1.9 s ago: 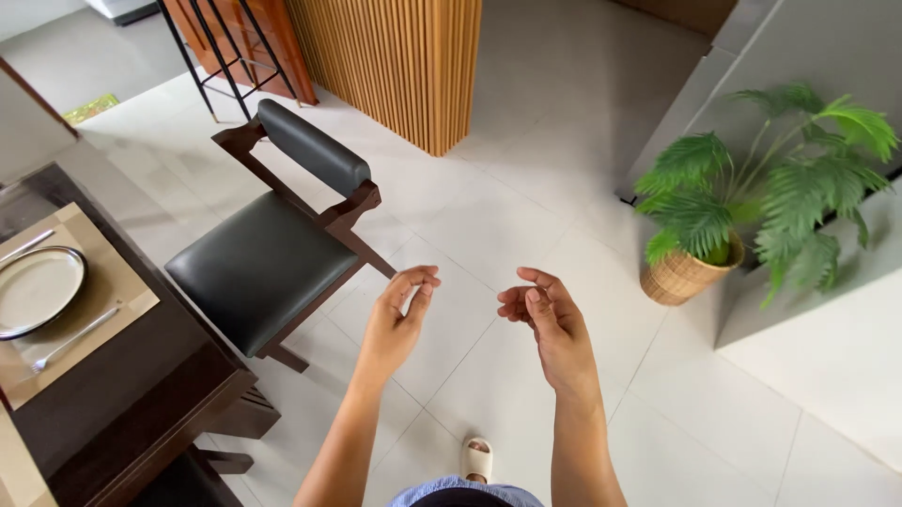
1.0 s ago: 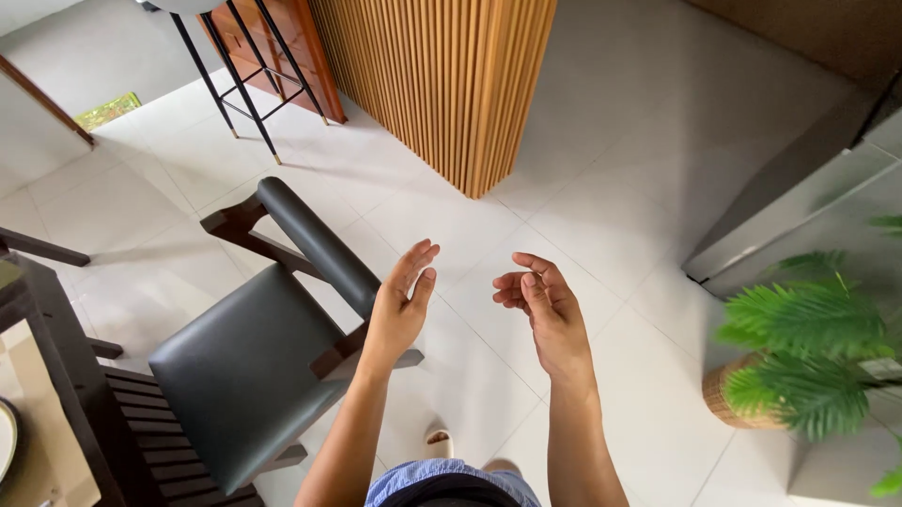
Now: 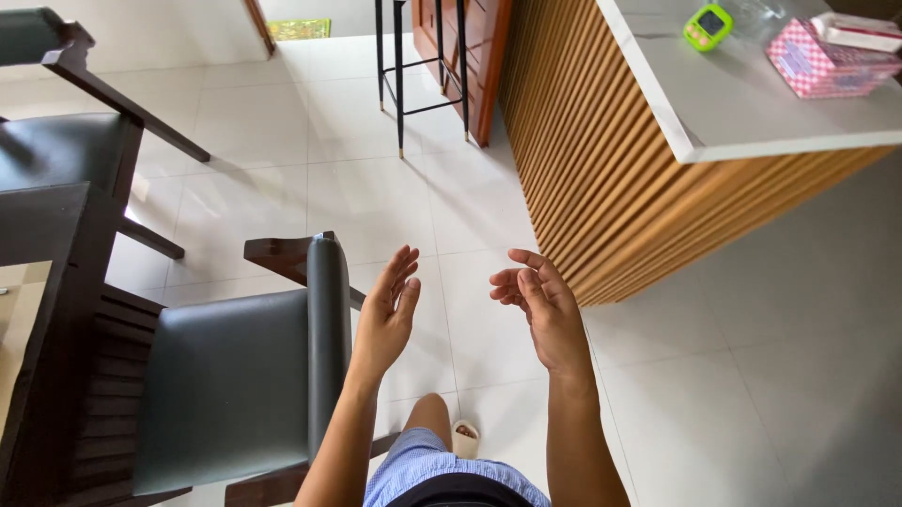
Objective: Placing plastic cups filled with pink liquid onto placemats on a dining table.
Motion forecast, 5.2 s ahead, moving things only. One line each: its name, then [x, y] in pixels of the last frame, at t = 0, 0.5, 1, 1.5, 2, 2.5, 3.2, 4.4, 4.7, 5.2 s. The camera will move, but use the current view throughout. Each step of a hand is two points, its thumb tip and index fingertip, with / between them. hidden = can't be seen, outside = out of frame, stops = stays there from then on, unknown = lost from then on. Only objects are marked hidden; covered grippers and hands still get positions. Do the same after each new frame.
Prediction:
left hand: [417, 281]/[407, 246] [391, 114]/[382, 93] [334, 29]/[326, 14] outside outside outside outside outside outside outside
right hand: [525, 271]/[508, 257] [489, 96]/[477, 95] outside outside outside outside outside outside outside outside

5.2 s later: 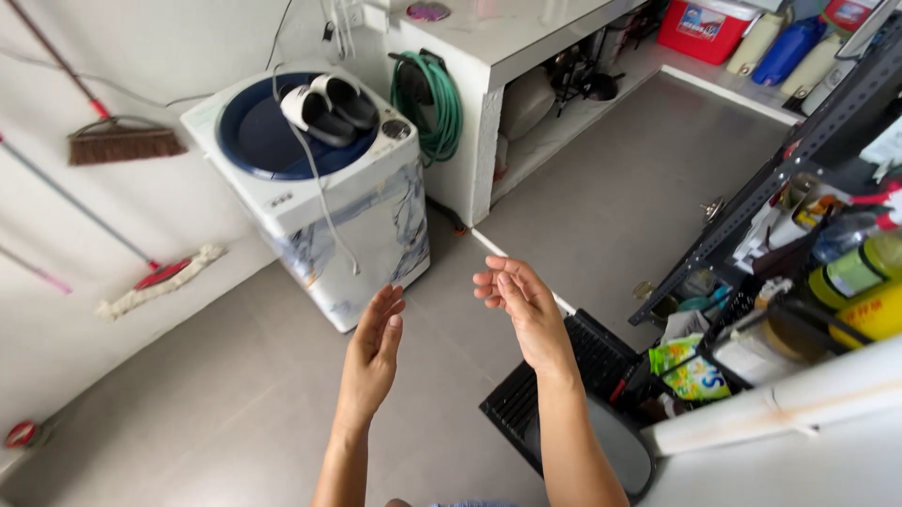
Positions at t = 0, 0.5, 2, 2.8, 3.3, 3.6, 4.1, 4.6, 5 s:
left hand: [398, 316]/[391, 284] [468, 135]/[470, 124] outside outside outside outside outside outside outside
right hand: [504, 272]/[486, 263] [538, 141]/[531, 138] outside outside outside outside outside outside outside

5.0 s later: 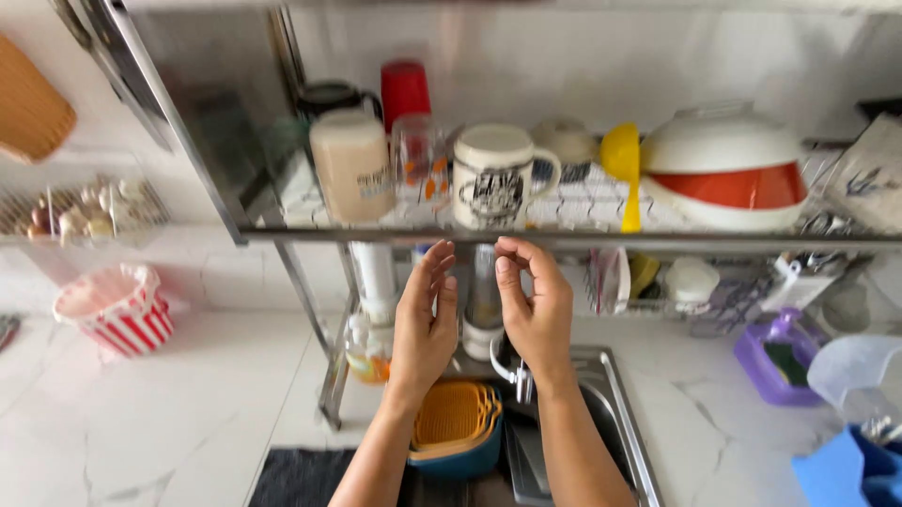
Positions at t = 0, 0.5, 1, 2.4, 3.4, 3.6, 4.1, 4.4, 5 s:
white mug with black print: [493, 177] [491, 154] [529, 179] [596, 176] stops
clear glass with orange pattern: [420, 158] [420, 158] [420, 158] [458, 155] [510, 172] [532, 164] stops
stack of red plastic cups: [404, 96] [404, 96] [404, 96] [404, 96] [404, 96] [404, 96] [411, 116] [411, 115] [416, 75]
left hand: [453, 279]/[447, 243] [480, 155]/[464, 128] [469, 167]/[461, 136] [412, 164]/[387, 138] [514, 199]/[493, 160] [463, 183]/[461, 142] [404, 181]/[395, 142] stops
right hand: [501, 260]/[503, 241] [475, 166]/[527, 115] [504, 181]/[561, 131] [441, 160]/[471, 110] [493, 153]/[507, 110] [462, 130]/[467, 104] [402, 107]/[445, 72] [391, 117]/[431, 79] [405, 90]/[460, 34]

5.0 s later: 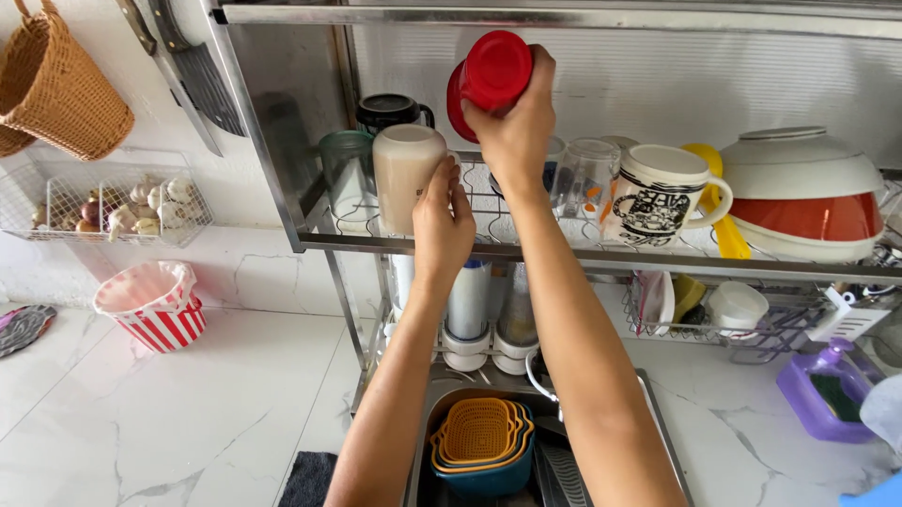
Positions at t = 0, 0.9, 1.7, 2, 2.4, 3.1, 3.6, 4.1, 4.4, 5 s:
stack of red plastic cups: [488, 85] [453, 384] [261, 486] [195, 503] [191, 464] [214, 461] [196, 470] [194, 474] stops
red plastic cup: hidden hidden hidden hidden hidden hidden [128, 447] [131, 460] outside outside
left hand: [453, 187]/[449, 156] [399, 396]/[420, 379] [215, 500]/[246, 483] outside/[190, 494] [153, 487]/[154, 466] [207, 495]/[216, 481] [133, 470]/[130, 462] outside outside outside
right hand: [464, 100]/[527, 45] [437, 408]/[487, 353] outside/[271, 445] outside/[201, 464] [210, 466]/[230, 459] [176, 491]/[223, 433] outside/[213, 423] [131, 461]/[148, 442] [80, 478]/[51, 493] outside

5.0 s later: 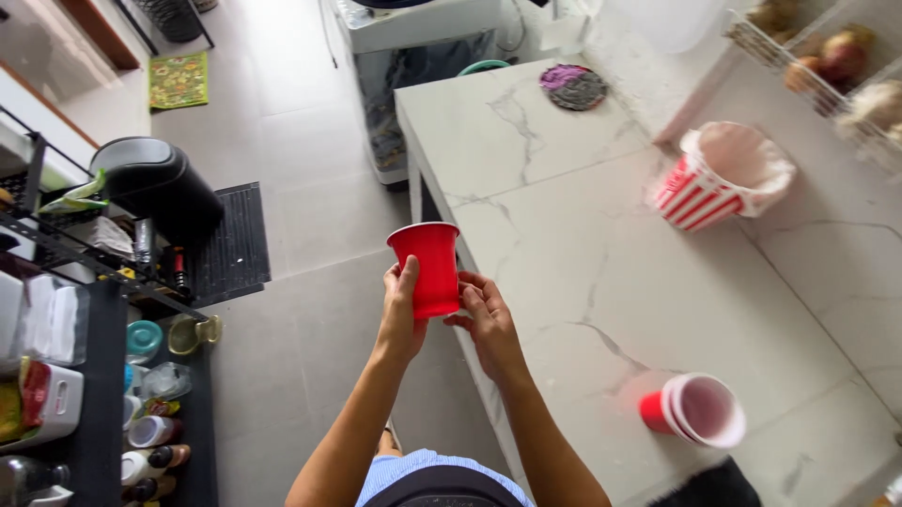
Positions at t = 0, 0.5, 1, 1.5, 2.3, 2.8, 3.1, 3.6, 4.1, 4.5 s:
red plastic cup: [427, 268] [284, 183] [266, 91] [233, 10] outside outside outside outside outside outside
left hand: [414, 263]/[409, 257] [248, 173]/[284, 179] [253, 111]/[238, 77] [235, 18]/[224, 10] outside outside outside outside outside outside
right hand: [474, 286]/[461, 272] [321, 192]/[314, 188] [303, 82]/[290, 87] outside/[257, 9] outside outside outside outside outside outside

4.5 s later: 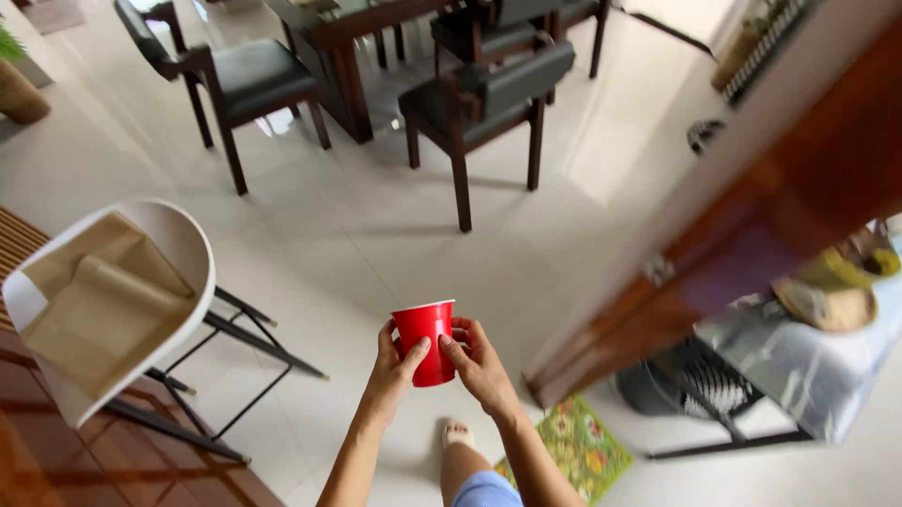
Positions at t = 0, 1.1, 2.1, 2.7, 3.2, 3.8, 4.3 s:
red plastic cup: [426, 342] [371, 73] outside outside outside outside outside
left hand: [424, 336]/[401, 315] [368, 61]/[354, 65] outside outside outside outside outside
right hand: [447, 333]/[446, 320] [383, 63]/[389, 68] outside outside outside outside outside

